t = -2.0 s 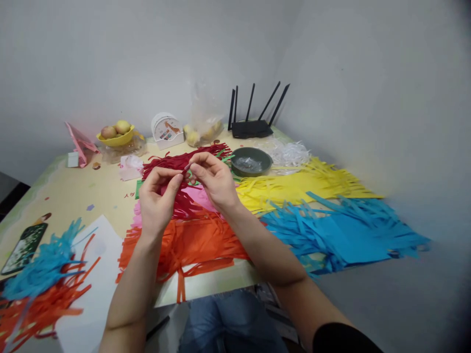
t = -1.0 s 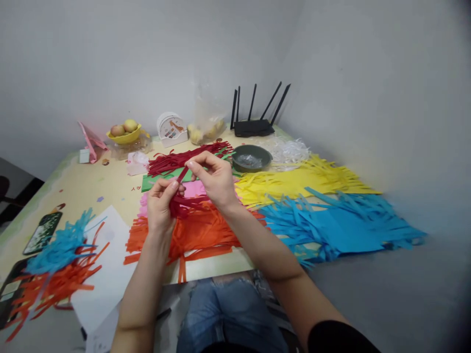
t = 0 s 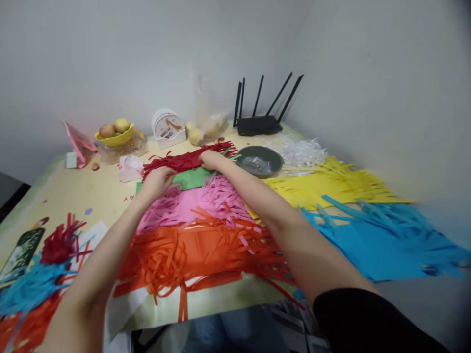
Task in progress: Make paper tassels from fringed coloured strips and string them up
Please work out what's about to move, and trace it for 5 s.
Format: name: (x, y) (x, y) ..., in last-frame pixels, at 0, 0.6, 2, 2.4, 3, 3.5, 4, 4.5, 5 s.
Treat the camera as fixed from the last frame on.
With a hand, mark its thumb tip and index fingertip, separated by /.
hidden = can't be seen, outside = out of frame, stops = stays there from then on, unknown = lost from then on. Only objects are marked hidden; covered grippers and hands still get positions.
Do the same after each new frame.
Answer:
dark red fringed paper sheet: (184, 160) (194, 157) hidden (150, 184) (194, 226) (202, 246) (209, 282) (212, 292) (225, 296)
left hand: (171, 177)/(175, 176) (197, 161)/(196, 162) unknown
right hand: (200, 164)/(201, 162) (203, 157)/(202, 157) (196, 141)/(198, 141) (157, 195)/(152, 167) (209, 204)/(211, 206) (229, 219)/(223, 211) (255, 244)/(239, 243) (243, 250)/(235, 235) (241, 249)/(240, 239)

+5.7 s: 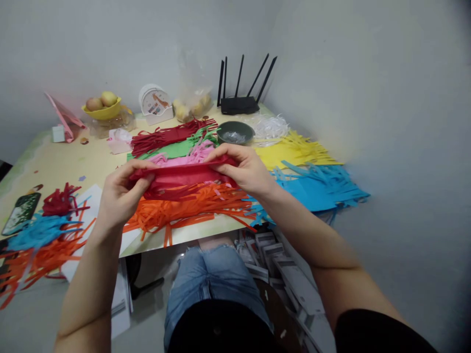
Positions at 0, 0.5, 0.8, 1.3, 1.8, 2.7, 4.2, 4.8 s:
dark red fringed paper sheet: (183, 176) (180, 177) (182, 177) (183, 178) (183, 176) (187, 181) (190, 182) (181, 165)
left hand: (153, 174)/(154, 173) (160, 182)/(150, 192) (165, 183)/(162, 163) (166, 181)/(158, 182) (163, 184)/(164, 183) (176, 185)/(174, 186) (179, 183)/(183, 185) (176, 166)/(181, 161)
right hand: (210, 166)/(206, 164) (205, 173)/(208, 183) (199, 176)/(192, 159) (204, 178)/(205, 174) (205, 173)/(202, 174) (201, 182)/(196, 185) (209, 190)/(194, 185) (183, 166)/(179, 169)

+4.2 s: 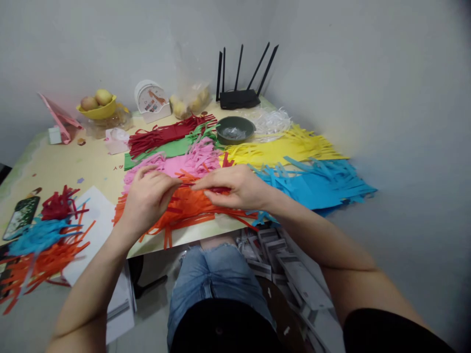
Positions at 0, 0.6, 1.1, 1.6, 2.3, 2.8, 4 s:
dark red fringed paper sheet: (188, 184) (175, 170) (160, 156) (155, 171) (168, 176) (165, 178) (167, 180)
left hand: (176, 186)/(180, 188) (172, 169)/(176, 163) (148, 136)/(148, 137) (149, 141)/(141, 138) (164, 152)/(159, 156) (165, 154)/(163, 153) (167, 155)/(166, 157)
right hand: (207, 193)/(191, 188) (178, 170)/(174, 172) (171, 141)/(167, 142) (227, 130)/(231, 126) (181, 141)/(176, 139) (167, 152)/(164, 151) (164, 154)/(167, 154)

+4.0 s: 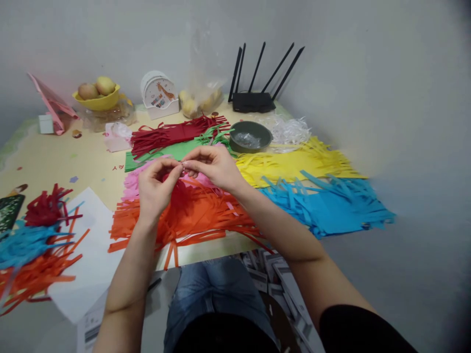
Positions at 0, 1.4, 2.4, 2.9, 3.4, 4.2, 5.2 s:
dark red fringed paper sheet: (180, 195) (180, 193) (125, 195) (24, 219) (43, 213) stops
left hand: (184, 166)/(181, 167) (180, 167)/(173, 166) (96, 183)/(95, 175) (99, 206)/(89, 211) (179, 191)/(181, 185) (182, 182)/(178, 185) (180, 179)/(180, 178)
right hand: (182, 166)/(183, 164) (178, 164)/(178, 164) (177, 183)/(175, 165) (192, 171)/(189, 170) (218, 198)/(218, 199) (201, 179)/(197, 180) (199, 175)/(197, 174)

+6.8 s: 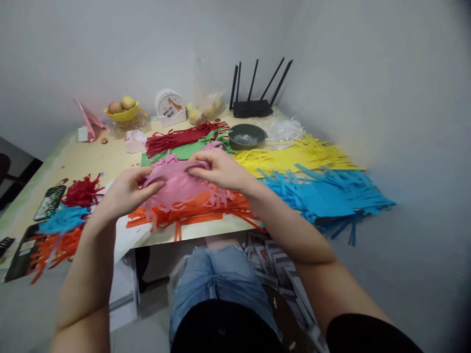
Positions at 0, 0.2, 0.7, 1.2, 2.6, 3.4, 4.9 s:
pink fringed paper sheet: (177, 181) (182, 181) (183, 183) (185, 189) (192, 180) (193, 182) (194, 183)
left hand: (165, 184)/(160, 187) (163, 178)/(162, 180) (153, 179)/(162, 172) (154, 191)/(158, 193) (167, 193)/(165, 195) (178, 187)/(174, 183) (181, 186)/(180, 184)
right hand: (188, 172)/(188, 176) (201, 168)/(198, 168) (204, 185)/(188, 154) (222, 180)/(211, 188) (220, 173)/(215, 183) (213, 182)/(216, 182) (213, 181)/(204, 179)

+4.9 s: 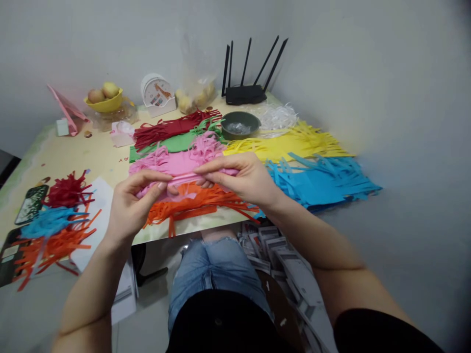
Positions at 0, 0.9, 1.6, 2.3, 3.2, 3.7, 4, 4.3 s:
pink fringed paper sheet: (184, 178) (186, 183) (169, 160) hidden (154, 143) (165, 149) stops
left hand: (168, 184)/(167, 181) (181, 182)/(181, 186) (164, 158)/(167, 152) unknown
right hand: (202, 177)/(193, 175) (204, 186)/(190, 187) (169, 156)/(165, 157) (236, 120)/(241, 117) (233, 119)/(232, 120) (171, 136)/(172, 137) (167, 132)/(169, 133) (169, 134)/(169, 139)

